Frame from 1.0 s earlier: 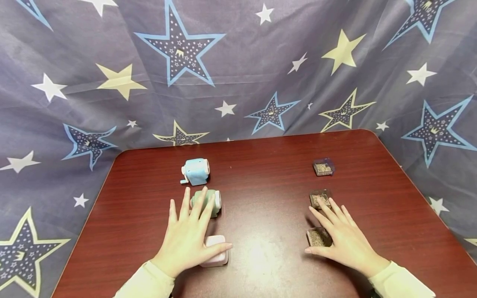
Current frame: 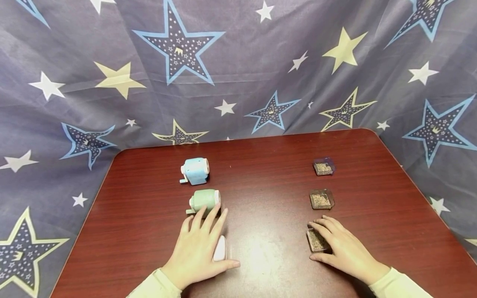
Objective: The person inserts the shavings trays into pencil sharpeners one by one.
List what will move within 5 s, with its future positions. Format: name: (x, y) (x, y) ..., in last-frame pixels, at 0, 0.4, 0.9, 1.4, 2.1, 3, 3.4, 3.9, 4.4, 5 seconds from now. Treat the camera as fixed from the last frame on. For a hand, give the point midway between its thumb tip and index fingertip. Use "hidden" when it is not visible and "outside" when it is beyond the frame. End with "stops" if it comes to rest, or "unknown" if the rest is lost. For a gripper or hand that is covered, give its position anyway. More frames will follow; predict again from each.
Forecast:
clear shavings tray: (317, 239) (317, 239) (317, 239) (319, 240) (315, 239) (304, 238) (298, 238) (292, 239) (283, 241) (275, 241)
left hand: (226, 234) (226, 241) (223, 248) (221, 248) stops
right hand: (302, 237) (303, 237) (303, 237) (306, 237) (303, 236) (292, 236) (287, 237) (281, 238) (272, 238) (264, 238)

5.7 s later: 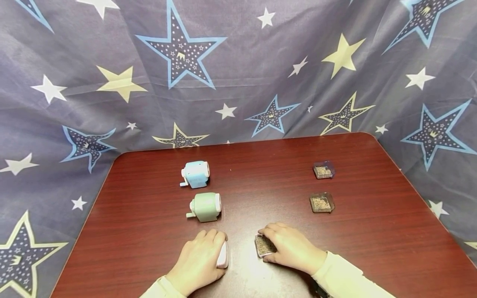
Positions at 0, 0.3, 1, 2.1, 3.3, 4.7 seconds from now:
clear shavings tray: (266, 245) (262, 246) (253, 248) (243, 249) (235, 253) (237, 251)
right hand: (256, 243) (252, 243) (244, 246) (234, 247) (225, 250) (236, 247)

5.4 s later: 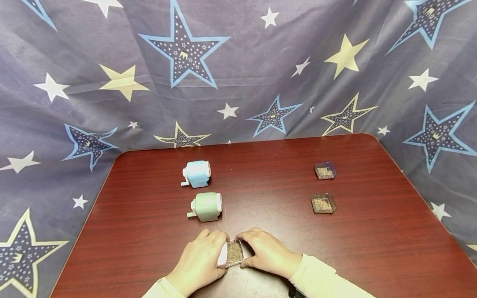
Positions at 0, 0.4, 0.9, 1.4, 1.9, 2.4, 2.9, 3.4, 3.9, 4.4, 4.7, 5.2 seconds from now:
right hand: (233, 250) (232, 251) (229, 252) (228, 254) (226, 254) (225, 254) (223, 255) (220, 258) (219, 256) (218, 253) (221, 254) (232, 247)

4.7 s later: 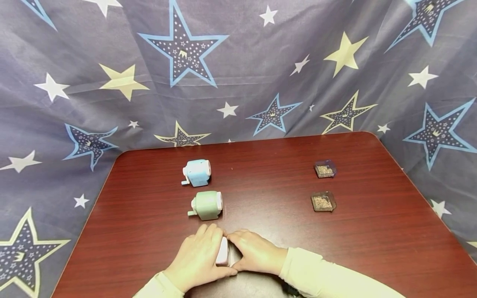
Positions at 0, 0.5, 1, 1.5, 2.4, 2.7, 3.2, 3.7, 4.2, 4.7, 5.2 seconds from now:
left hand: (223, 254) (224, 249) (221, 239) (215, 226) (211, 220) (211, 215) (217, 199) (214, 204) stops
right hand: (221, 252) (232, 245) (249, 230) (273, 215) (307, 202) (311, 201) (313, 201) (313, 202) (313, 201) (312, 201) (307, 202)

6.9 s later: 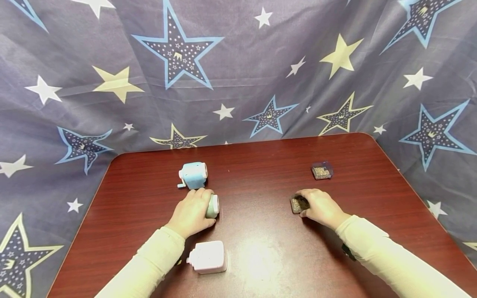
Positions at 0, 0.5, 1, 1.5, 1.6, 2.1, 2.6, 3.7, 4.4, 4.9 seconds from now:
smoky gray shavings tray: (300, 204) (298, 204) (293, 205) (289, 205) (288, 205) (284, 206) (280, 206) (275, 206) stops
right hand: (292, 203) (290, 203) (286, 203) (281, 204) (280, 204) (276, 204) (273, 204) (267, 205) stops

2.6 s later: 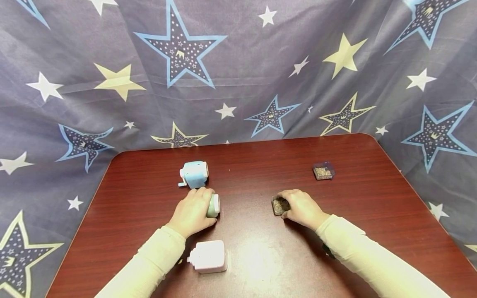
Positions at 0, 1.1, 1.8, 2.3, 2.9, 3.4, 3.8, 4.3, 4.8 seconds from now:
smoky gray shavings tray: (281, 206) (276, 206) (275, 206) (275, 206) (274, 206) (272, 206) (270, 207) (267, 206) (264, 207)
right hand: (274, 204) (268, 205) (268, 205) (268, 205) (267, 205) (265, 205) (263, 205) (260, 205) (257, 205)

